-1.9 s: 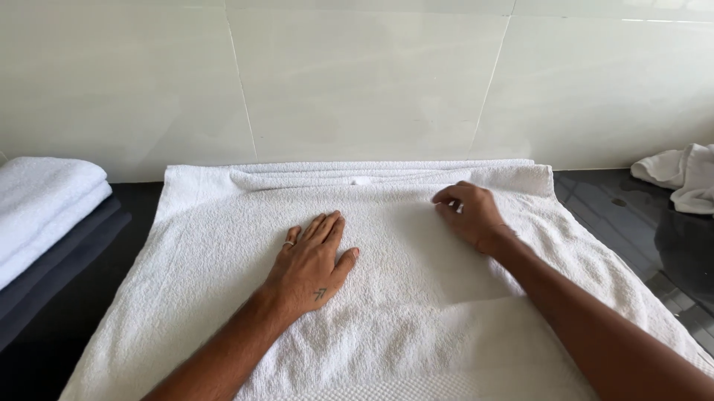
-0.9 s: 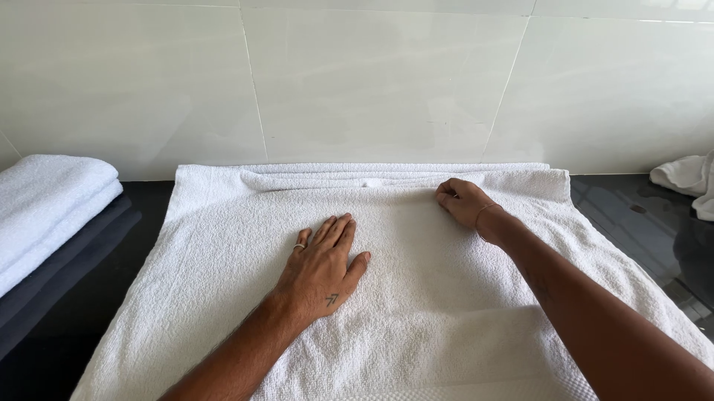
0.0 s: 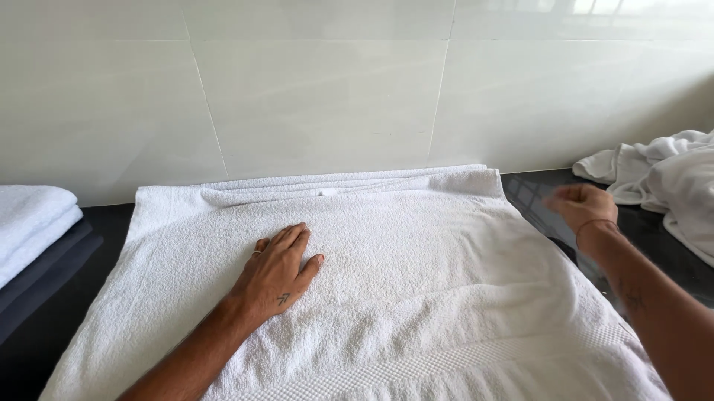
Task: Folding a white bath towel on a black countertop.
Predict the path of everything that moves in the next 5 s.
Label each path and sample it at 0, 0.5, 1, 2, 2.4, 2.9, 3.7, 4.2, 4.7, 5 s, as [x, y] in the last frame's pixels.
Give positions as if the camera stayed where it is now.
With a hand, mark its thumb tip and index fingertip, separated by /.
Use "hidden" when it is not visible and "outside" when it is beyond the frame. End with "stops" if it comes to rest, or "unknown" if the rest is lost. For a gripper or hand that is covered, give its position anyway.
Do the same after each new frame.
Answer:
left hand: [318, 259]/[302, 232] [315, 260]/[299, 234] [316, 259]/[300, 233] [316, 260]/[301, 234] [328, 262]/[302, 236] [322, 268]/[296, 236] [314, 271]/[283, 240] [285, 291]/[258, 252] [256, 304]/[242, 280] [321, 385]/[313, 332]
right hand: [548, 197]/[555, 196] [467, 209]/[464, 205] [464, 209]/[464, 207] [556, 208]/[564, 205] [403, 231]/[407, 218] [475, 213]/[479, 215] [434, 226]/[444, 210] [433, 258]/[440, 230] [479, 263]/[480, 247] [454, 343]/[461, 329]

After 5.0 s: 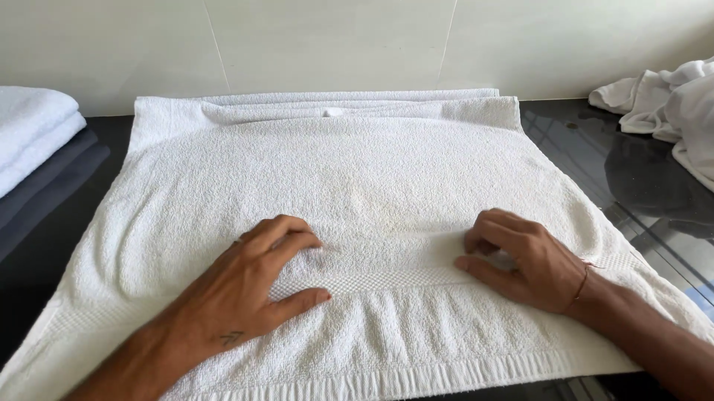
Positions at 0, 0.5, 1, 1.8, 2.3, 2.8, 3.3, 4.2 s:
left hand: [327, 296]/[318, 249] [349, 314]/[346, 251] [390, 321]/[374, 227] [210, 288]/[161, 240] [235, 292]/[185, 239] [182, 291]/[116, 258] [185, 283]/[128, 253] [333, 333]/[286, 257]
right hand: [460, 263]/[468, 252] [447, 308]/[429, 237] [439, 282]/[428, 230] [530, 239]/[534, 200] [477, 258]/[475, 207] [555, 246]/[582, 197] [538, 225]/[568, 221] [372, 326]/[363, 251]

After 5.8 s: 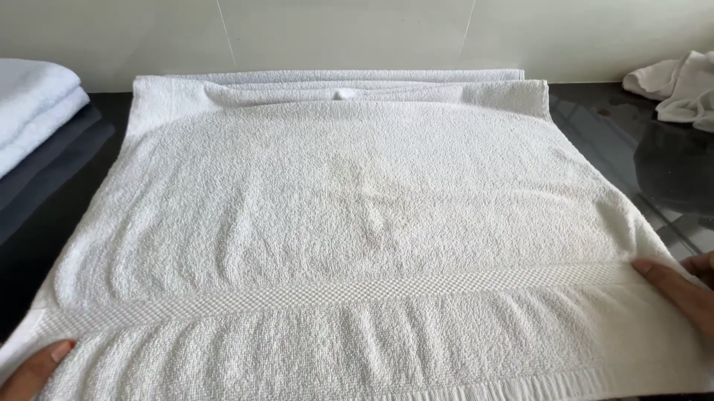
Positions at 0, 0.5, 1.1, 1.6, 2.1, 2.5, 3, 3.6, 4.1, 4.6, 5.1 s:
white bath towel with woven band: hidden hidden [370, 243] [367, 229] [366, 200] [375, 191] [372, 187] [373, 192] [373, 187] stops

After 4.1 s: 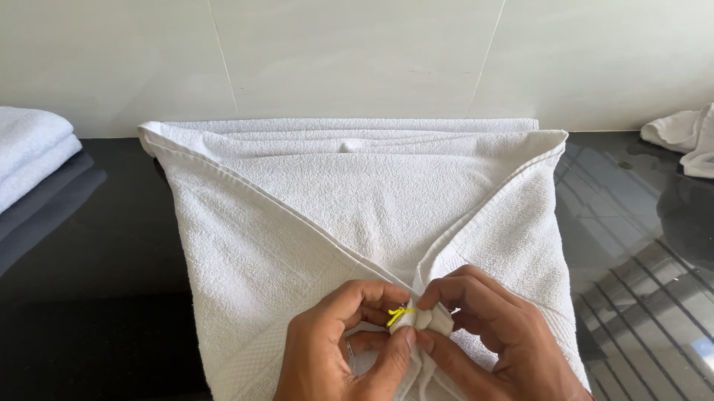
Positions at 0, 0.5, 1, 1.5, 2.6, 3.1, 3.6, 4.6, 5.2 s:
white bath towel with woven band: [370, 254] [367, 253] [370, 250] [360, 257] [362, 318] [319, 302] [301, 286] [331, 313] [331, 255]
left hand: [406, 333]/[407, 303] [435, 346]/[419, 302] [423, 329]/[410, 294] [416, 370]/[406, 317] [134, 316]/[158, 286] [47, 278]/[36, 249] outside [40, 239]/[2, 199] [107, 197]/[52, 177]
right hand: [421, 344]/[424, 313] [440, 349]/[426, 290] [429, 346]/[428, 293] [470, 325]/[427, 268] outside/[534, 387] [672, 345]/[643, 319] unknown

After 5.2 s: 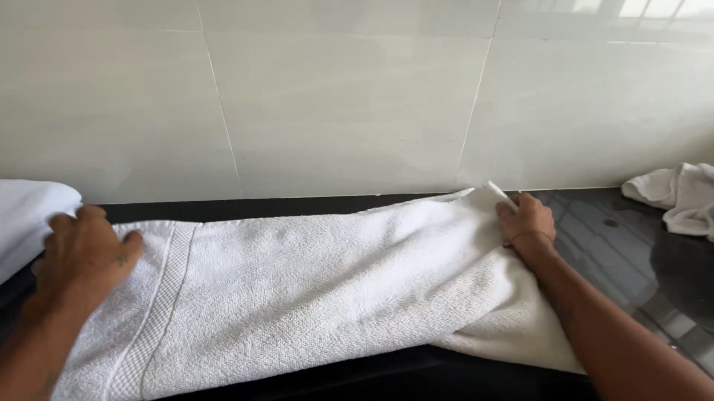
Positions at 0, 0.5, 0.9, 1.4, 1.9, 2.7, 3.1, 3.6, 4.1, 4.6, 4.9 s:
white bath towel with woven band: [329, 290] [337, 311] [343, 310] [341, 313] [324, 296] [328, 317] [344, 350] [343, 328] [317, 317] [348, 322] [339, 316]
left hand: [136, 238]/[92, 221] [122, 329]/[65, 373] [152, 315]/[102, 337] [143, 286]/[93, 273] [136, 201]/[95, 187] [62, 321]/[28, 319] [91, 304]/[51, 313] [130, 294]/[76, 301] [112, 237]/[65, 219] [161, 256]/[109, 289] [161, 251]/[140, 245]
right hand: [497, 207]/[510, 207] [516, 222]/[531, 213] [524, 229]/[541, 217] [527, 236]/[546, 219] [533, 227]/[548, 220] [533, 243]/[566, 224] [535, 236]/[562, 234] [530, 207]/[545, 213] [522, 231]/[544, 225] [527, 216]/[545, 213] [528, 225]/[549, 216]

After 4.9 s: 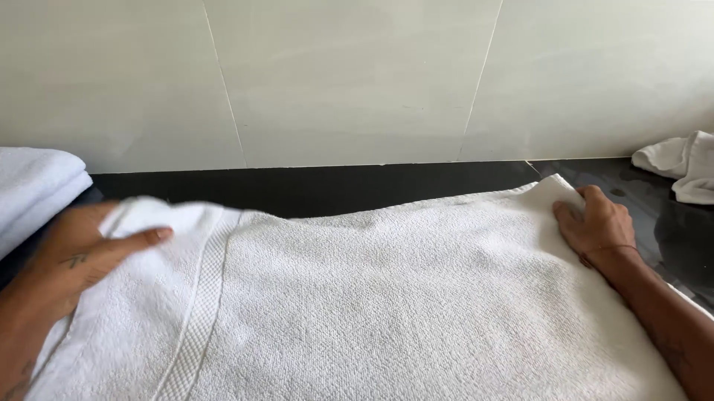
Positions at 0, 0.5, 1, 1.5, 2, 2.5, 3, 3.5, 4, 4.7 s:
white bath towel with woven band: [357, 301] [367, 301] [369, 299] [366, 300] [375, 287] [371, 176] [385, 259] [377, 269] [383, 281] [388, 274]
left hand: [170, 236]/[148, 229] [174, 234]/[149, 231] [176, 240]/[151, 235] [173, 229]/[145, 251] [167, 209]/[143, 208] [97, 161]/[83, 139] [110, 318]/[118, 282] [116, 317]/[134, 257] [125, 303]/[133, 278] [232, 352]/[240, 323]
right hand: [554, 206]/[577, 196] [576, 206]/[597, 197] [547, 211]/[578, 215] [541, 207]/[570, 190] [585, 178]/[605, 168] outside [699, 314]/[694, 300] [586, 271]/[601, 252] [386, 367]/[387, 325] [371, 374]/[380, 347]

